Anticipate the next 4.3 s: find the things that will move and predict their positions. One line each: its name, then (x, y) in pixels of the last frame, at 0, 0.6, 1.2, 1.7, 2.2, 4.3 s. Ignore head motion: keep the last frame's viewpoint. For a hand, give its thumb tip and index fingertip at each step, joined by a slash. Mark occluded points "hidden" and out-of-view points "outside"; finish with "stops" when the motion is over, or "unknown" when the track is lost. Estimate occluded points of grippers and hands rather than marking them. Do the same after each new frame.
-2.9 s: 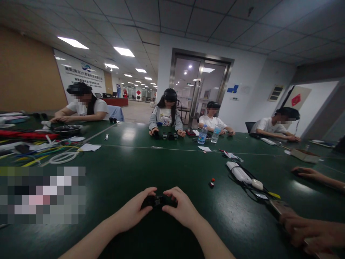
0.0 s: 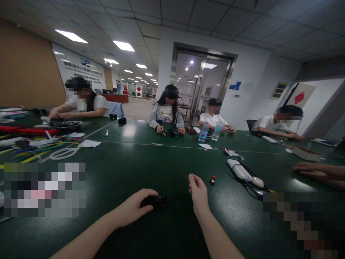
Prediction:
small black device: (155, 201) (155, 201) (155, 200) (155, 201) (154, 200) (92, 175)
left hand: (151, 207)/(158, 195) (151, 208)/(158, 196) (151, 208)/(158, 196) (151, 208)/(158, 196) (151, 208)/(158, 193) (91, 175)/(92, 171)
right hand: (191, 176)/(190, 175) (190, 176)/(189, 176) (189, 176)/(189, 176) (189, 176)/(189, 176) (173, 187)/(173, 184) (180, 188)/(177, 184)

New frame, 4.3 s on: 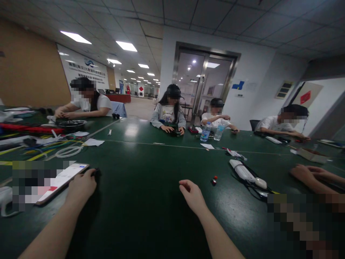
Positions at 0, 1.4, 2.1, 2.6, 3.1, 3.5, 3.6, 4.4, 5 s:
small black device: (95, 173) hidden (94, 172) (94, 172) (94, 173) (124, 175) (158, 194) (158, 199) (158, 200)
right hand: (181, 187)/(179, 183) (180, 189)/(177, 185) (180, 189)/(177, 185) (180, 189)/(177, 185) (179, 189)/(177, 186) (179, 190)/(176, 184) (172, 196)/(170, 186) (188, 179)/(188, 177) (190, 177)/(188, 176)

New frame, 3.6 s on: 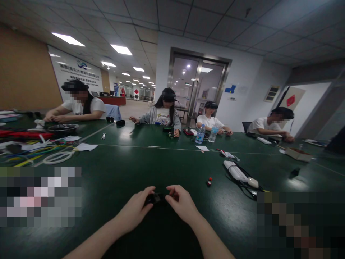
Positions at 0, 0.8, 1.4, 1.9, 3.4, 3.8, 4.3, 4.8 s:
left hand: (148, 203)/(152, 187) (151, 211)/(156, 196) stops
right hand: (169, 199)/(167, 190) (185, 181)/(185, 180) stops

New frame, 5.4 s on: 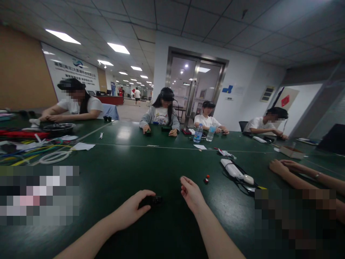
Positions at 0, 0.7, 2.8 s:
right hand: (182, 178)/(182, 177) (155, 207)/(155, 202) (172, 194)/(170, 189)

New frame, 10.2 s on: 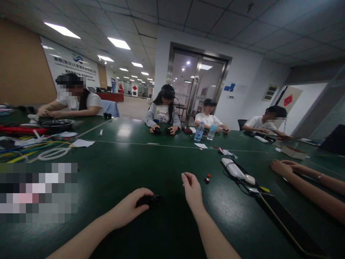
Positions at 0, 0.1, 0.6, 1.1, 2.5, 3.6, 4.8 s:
small black device: (149, 200) (149, 200) (149, 200) (149, 200) (150, 200) (147, 199) (95, 174)
tiny silver USB plug: (183, 174) (183, 174) (182, 174) (183, 174) (181, 175) (155, 198) hidden
left hand: (147, 207)/(153, 196) (147, 207)/(153, 196) (146, 207)/(153, 195) (146, 207)/(153, 194) (147, 207)/(153, 194) (147, 207)/(153, 193) (95, 175)/(97, 171)
right hand: (184, 176)/(183, 173) (184, 176)/(184, 173) (183, 176)/(183, 174) (183, 176)/(183, 173) (181, 177)/(181, 175) (154, 204)/(152, 200) (177, 185)/(174, 182)

